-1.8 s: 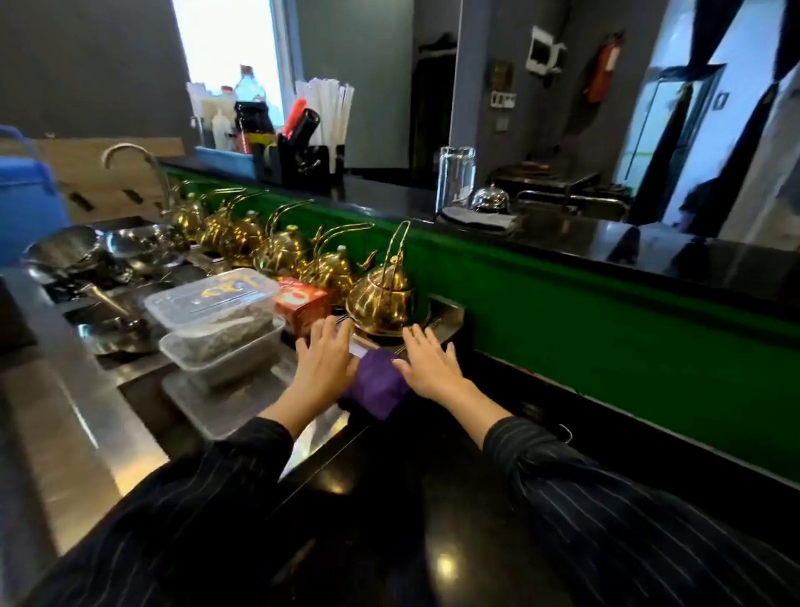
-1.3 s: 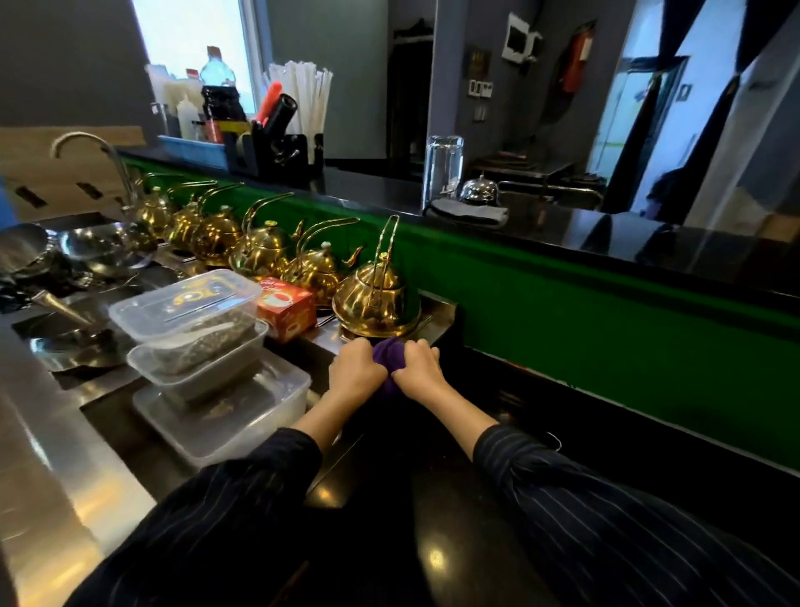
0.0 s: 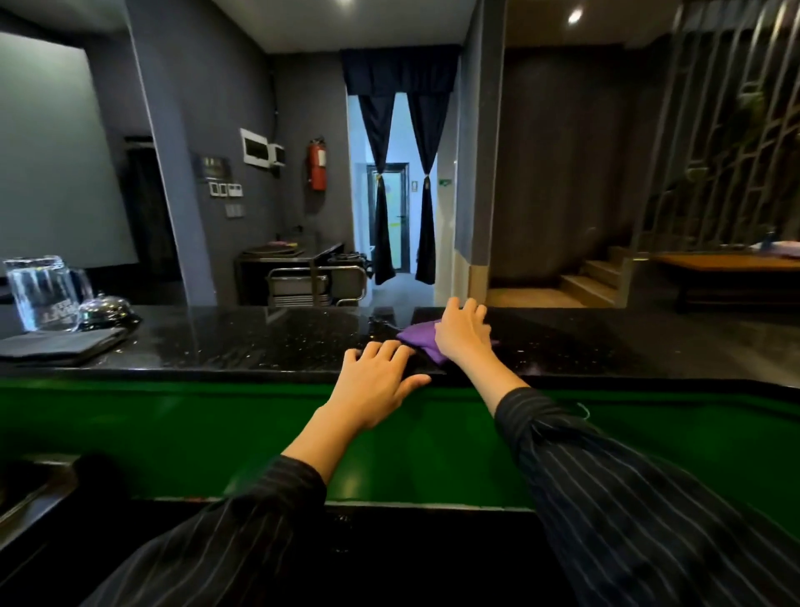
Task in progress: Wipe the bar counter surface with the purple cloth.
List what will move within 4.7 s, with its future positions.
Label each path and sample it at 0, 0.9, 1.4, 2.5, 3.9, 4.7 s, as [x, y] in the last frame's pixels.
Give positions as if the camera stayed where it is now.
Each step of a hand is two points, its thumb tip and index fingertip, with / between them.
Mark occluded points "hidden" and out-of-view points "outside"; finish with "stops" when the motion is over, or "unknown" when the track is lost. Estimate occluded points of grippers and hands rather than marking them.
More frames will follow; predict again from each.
purple cloth: [428, 338] [346, 322] [353, 309] [299, 314] [295, 319] [357, 325]
left hand: [426, 374]/[410, 349] [342, 380]/[353, 347] [256, 373]/[287, 345] [213, 374]/[239, 343] [224, 374]/[240, 345] [225, 374]/[241, 346]
right hand: [438, 322]/[450, 306] [347, 328]/[357, 319] [353, 320]/[371, 310] [303, 315]/[306, 316] [305, 305]/[312, 305] [367, 335]/[369, 322]

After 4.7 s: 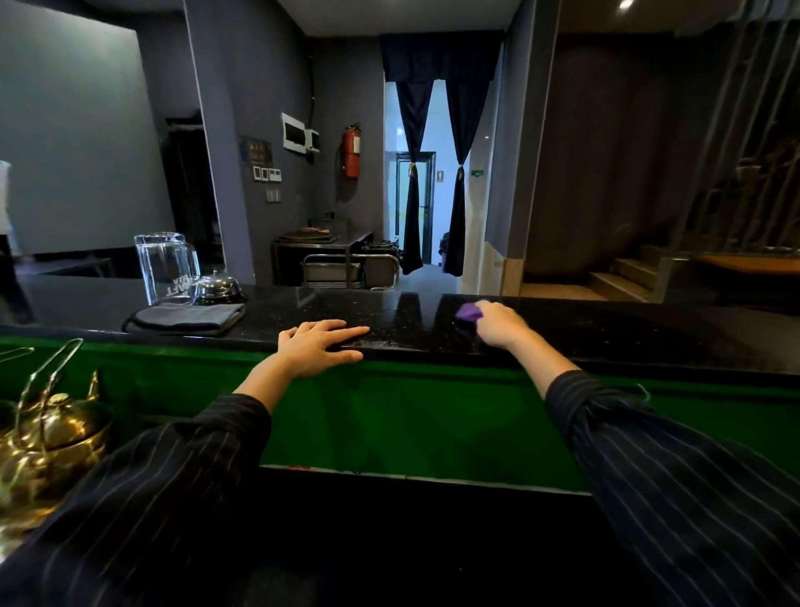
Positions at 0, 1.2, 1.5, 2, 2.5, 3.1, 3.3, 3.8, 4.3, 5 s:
purple cloth: [471, 312] [305, 305] [336, 299] [360, 311] [326, 322] [494, 320] [563, 317] [562, 310] [448, 306] [481, 304]
left hand: [361, 352]/[368, 326] [285, 347]/[301, 324] [284, 349]/[299, 323] [283, 349]/[278, 311] [305, 352]/[296, 324] [447, 334]/[446, 326] [492, 332]/[488, 327] [490, 326]/[494, 320] [480, 325]/[487, 321] [493, 326]/[493, 321]
right hand: [482, 323]/[478, 310] [315, 313]/[301, 298] [335, 302]/[338, 292] [363, 314]/[360, 307] [328, 324]/[321, 317] [500, 323]/[489, 315] [567, 321]/[565, 315] [567, 316]/[555, 304] [464, 310]/[454, 304] [485, 312]/[473, 304]

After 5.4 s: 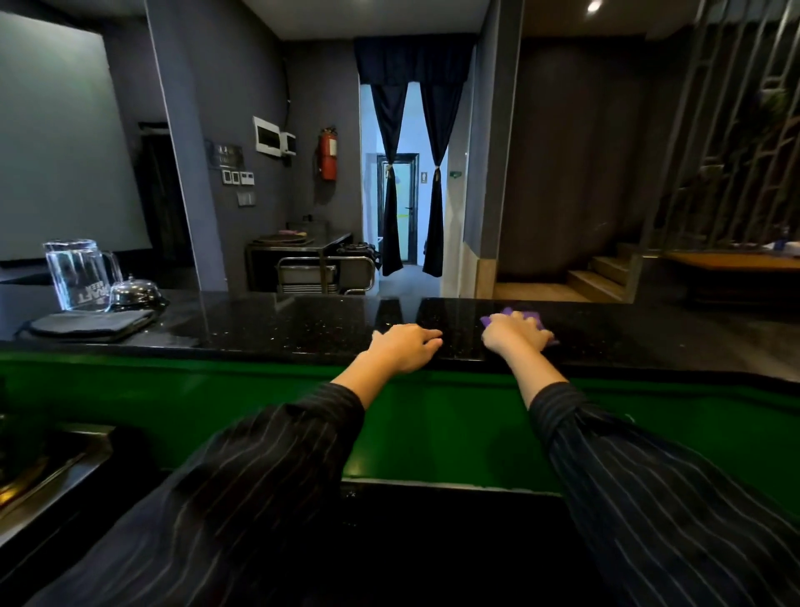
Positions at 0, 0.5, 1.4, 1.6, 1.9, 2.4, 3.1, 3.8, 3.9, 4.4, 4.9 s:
purple cloth: [515, 319] [543, 322] [345, 321] [383, 306] [297, 301] [261, 298] [241, 314] [347, 326] [346, 326] [443, 319] [328, 313]
left hand: [439, 342]/[438, 334] [433, 338]/[438, 328] [277, 329]/[294, 326] [231, 330]/[245, 325] [227, 328]/[244, 323] [154, 335]/[192, 326] [180, 350]/[163, 292] [256, 383]/[274, 335] [275, 375]/[290, 334] [339, 358]/[338, 330] [339, 343]/[334, 328]
right hand: [488, 331]/[500, 324] [530, 327]/[539, 325] [350, 330]/[331, 319] [382, 310]/[381, 299] [291, 304]/[299, 296] [255, 299]/[263, 294] [241, 322]/[238, 315] [342, 331]/[342, 325] [338, 334]/[340, 326] [432, 319]/[444, 315] [337, 321]/[326, 316]

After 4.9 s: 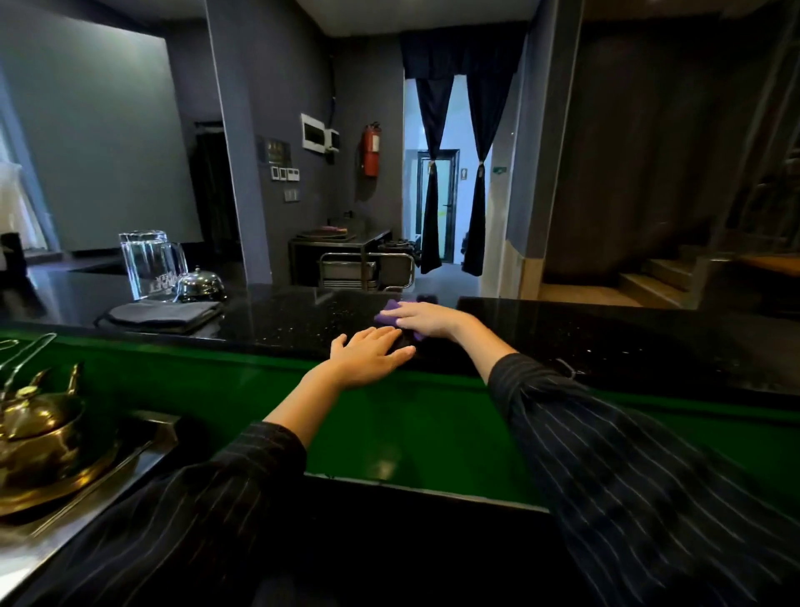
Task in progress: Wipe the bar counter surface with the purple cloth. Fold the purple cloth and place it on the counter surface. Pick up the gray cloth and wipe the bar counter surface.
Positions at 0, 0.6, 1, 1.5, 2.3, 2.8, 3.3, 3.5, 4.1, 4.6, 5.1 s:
purple cloth: [392, 313] [367, 308] [388, 330] [403, 361] [190, 480] [47, 577] [60, 575] [73, 560] [73, 560] [73, 560] hidden
gray cloth: [164, 314] [164, 314] [164, 314] [164, 314] [164, 314] [164, 314] [164, 314] [164, 314] [170, 313] [178, 326] [321, 330]
left hand: [412, 347]/[402, 330] [410, 347]/[387, 309] [400, 382]/[366, 313] [376, 394]/[357, 364] [119, 488]/[124, 454] outside outside/[22, 531] outside/[49, 476] [143, 337]/[151, 287] [129, 336]/[147, 326] [287, 318]/[290, 311]
right hand: [403, 321]/[390, 315] [363, 319]/[363, 310] [394, 354]/[375, 338] [403, 386]/[391, 351] [181, 461]/[163, 482] outside/[30, 581] [30, 599]/[56, 589] [73, 523]/[100, 520] [138, 327]/[169, 288] [180, 334]/[176, 327] [314, 293]/[318, 286]

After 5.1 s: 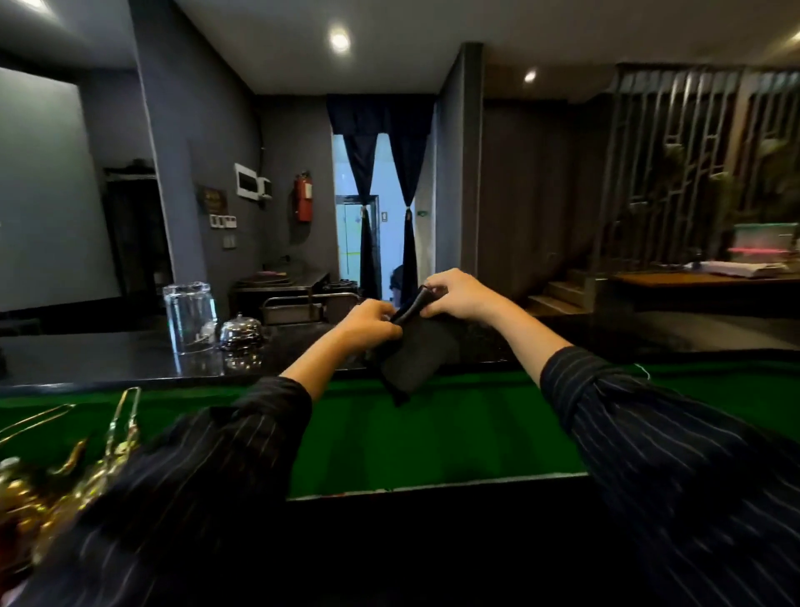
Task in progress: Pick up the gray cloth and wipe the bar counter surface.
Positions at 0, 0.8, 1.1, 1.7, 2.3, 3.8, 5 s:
gray cloth: [415, 347] [579, 338] [591, 344] [599, 328] [588, 336] [426, 332] [374, 346]
left hand: [401, 338]/[401, 333] [566, 327]/[555, 321] [602, 338]/[585, 336] [638, 337]/[620, 322] [626, 342]/[607, 329] [450, 330]/[434, 322] [397, 345]/[385, 337]
right hand: [420, 316]/[427, 311] [590, 323]/[575, 306] [612, 319]/[601, 306] [647, 314]/[633, 318] [626, 313]/[617, 316] [593, 327]/[584, 330] [460, 337]/[462, 344]

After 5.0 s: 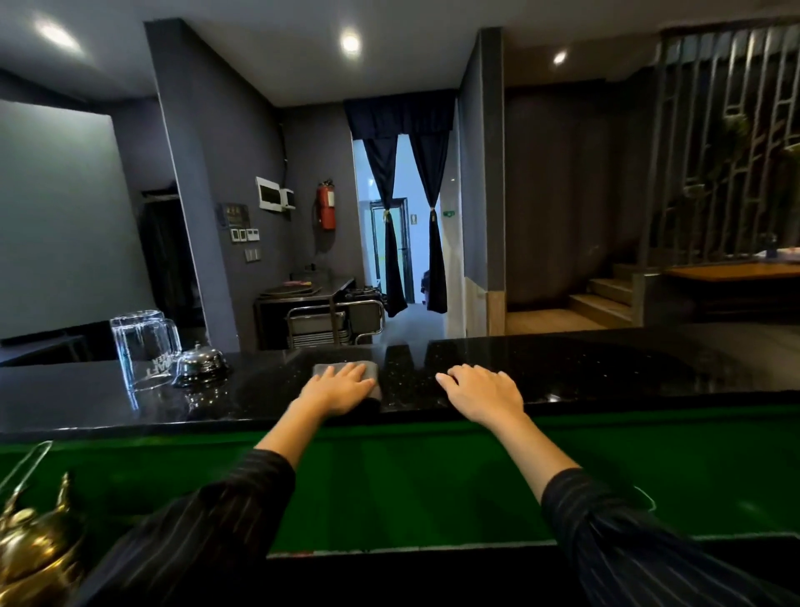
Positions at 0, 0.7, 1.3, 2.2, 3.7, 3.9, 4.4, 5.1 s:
gray cloth: [348, 378] [335, 391] [311, 373] [346, 379] [498, 346] [465, 357] [456, 380] [546, 355]
left hand: [369, 380]/[361, 367] [356, 394]/[350, 377] [335, 377]/[325, 362] [366, 386]/[362, 366] [527, 359]/[510, 345] [485, 366]/[471, 351] [486, 385]/[471, 365] [579, 364]/[543, 347]
right hand: [440, 373]/[449, 377] [425, 368]/[436, 376] [380, 385]/[380, 377] [383, 388]/[385, 379] [541, 374]/[531, 370] [549, 379]/[548, 379] [547, 376]/[541, 375] [626, 377]/[623, 356]

